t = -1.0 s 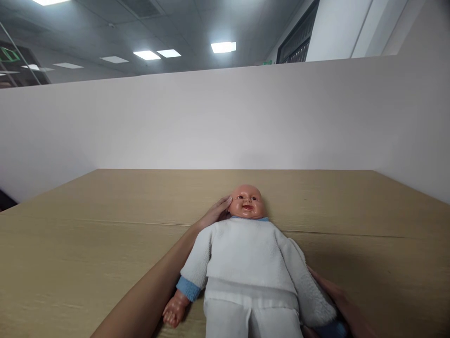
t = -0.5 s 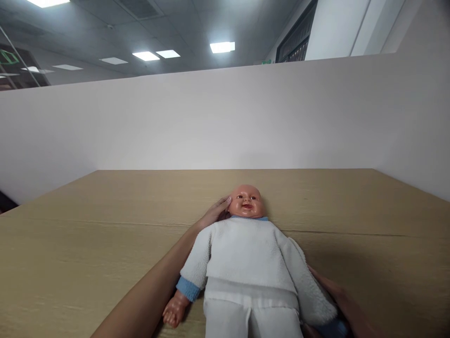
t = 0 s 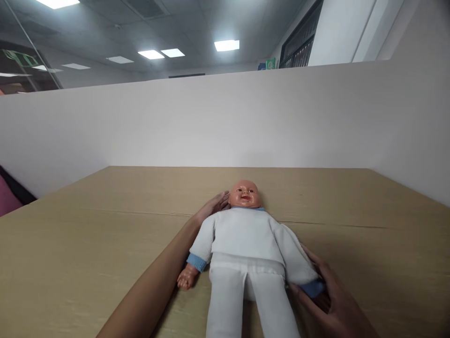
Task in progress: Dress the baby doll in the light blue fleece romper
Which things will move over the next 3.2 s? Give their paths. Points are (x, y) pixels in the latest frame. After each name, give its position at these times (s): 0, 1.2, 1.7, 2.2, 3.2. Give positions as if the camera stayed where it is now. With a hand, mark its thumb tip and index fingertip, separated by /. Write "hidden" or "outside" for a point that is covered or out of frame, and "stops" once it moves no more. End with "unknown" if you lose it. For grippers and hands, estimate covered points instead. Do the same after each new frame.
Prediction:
baby doll in white outfit: (247, 255) outside stops

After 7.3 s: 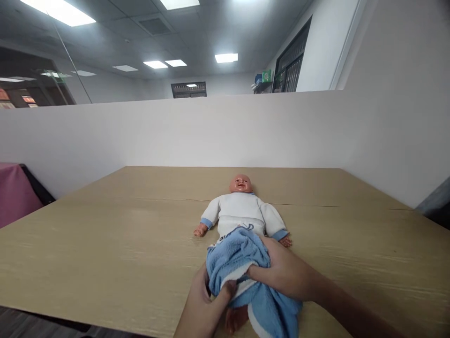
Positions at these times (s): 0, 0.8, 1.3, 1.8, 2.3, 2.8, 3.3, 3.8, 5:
light blue fleece romper: (250, 272) (248, 272) (249, 295) (248, 299) (246, 272) (245, 266) (254, 268) stops
left hand: (238, 275)/(233, 256) (233, 262)/(231, 247) (231, 291)/(229, 266) (230, 299)/(227, 278) (224, 266)/(222, 254) (223, 264)/(222, 250) (241, 241)/(243, 231) (260, 254)/(261, 240) (245, 267)/(258, 261)
right hand: (244, 271)/(236, 247) (246, 263)/(237, 248) (246, 281)/(239, 270) (246, 287)/(240, 271) (248, 275)/(238, 252) (251, 278)/(238, 235) (262, 247)/(254, 238) (276, 265)/(258, 248) (286, 279)/(255, 263)

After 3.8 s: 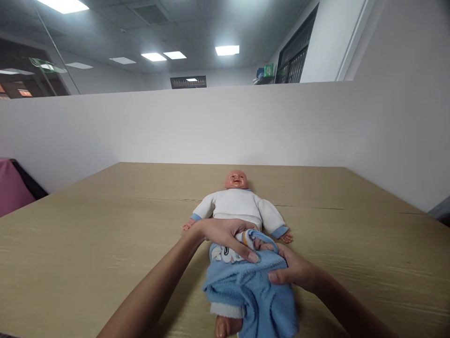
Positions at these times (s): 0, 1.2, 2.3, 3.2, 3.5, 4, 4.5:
light blue fleece romper: (252, 284) (251, 284) (255, 280) (253, 277) (256, 277) (253, 275) (252, 273)
left hand: (255, 270)/(257, 251) (237, 286)/(253, 275) (231, 292)/(245, 280) (241, 271)/(253, 267) (234, 283)/(255, 275) (233, 273)/(253, 264) (230, 277)/(255, 266)
right hand: (274, 283)/(254, 258) (284, 303)/(249, 276) unknown

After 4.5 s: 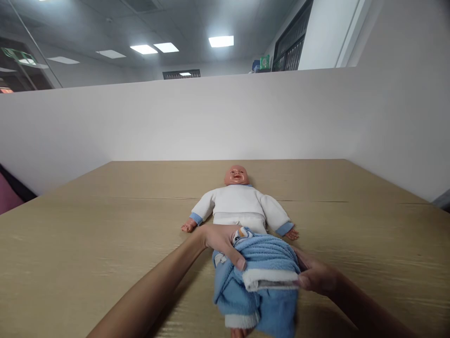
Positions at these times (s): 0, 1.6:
light blue fleece romper: (258, 275) (271, 321)
left hand: (235, 282)/(260, 267) (274, 329)/(261, 286)
right hand: (305, 289)/(258, 256) (295, 330)/(288, 299)

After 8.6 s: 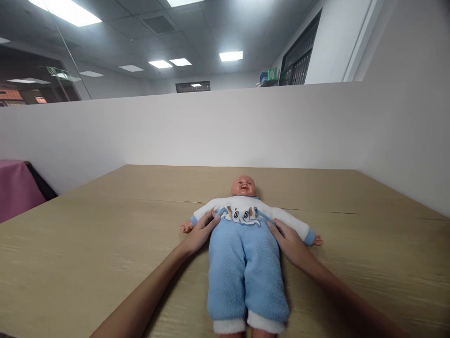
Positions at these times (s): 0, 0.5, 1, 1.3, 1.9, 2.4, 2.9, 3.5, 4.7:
left hand: (220, 218)/(218, 226) (219, 217)/(220, 218) (219, 219)/(223, 221) (216, 239)/(219, 232) (210, 236)/(220, 231) (221, 223)/(226, 214) (218, 224)/(225, 213) (212, 220)/(218, 218) (218, 211)/(221, 209)
right hand: (267, 223)/(269, 232) (273, 222)/(265, 219) (271, 236)/(261, 229) (268, 262)/(256, 231) (260, 256)/(255, 236) (261, 241)/(255, 223) (260, 240)/(255, 230) (264, 243)/(261, 221) (271, 221)/(264, 216)

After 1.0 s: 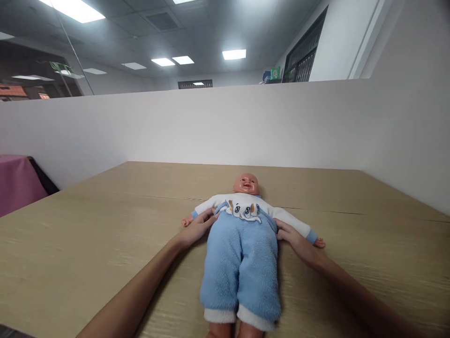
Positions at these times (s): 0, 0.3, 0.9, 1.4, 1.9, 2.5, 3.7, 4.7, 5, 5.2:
left hand: (220, 216)/(223, 218) (217, 235)/(220, 229) (210, 233)/(220, 228) (222, 219)/(227, 211) (219, 221)/(226, 210) (213, 217)/(219, 215) (218, 208)/(222, 206) (221, 212)/(223, 214) stops
right hand: (273, 234)/(262, 227) (269, 260)/(258, 229) (261, 254)/(256, 234) (262, 239)/(257, 221) (261, 238)/(256, 228) (265, 241)/(263, 219) (273, 219)/(265, 215) (275, 219)/(273, 221) (274, 216)/(272, 218) (270, 217)/(268, 219)

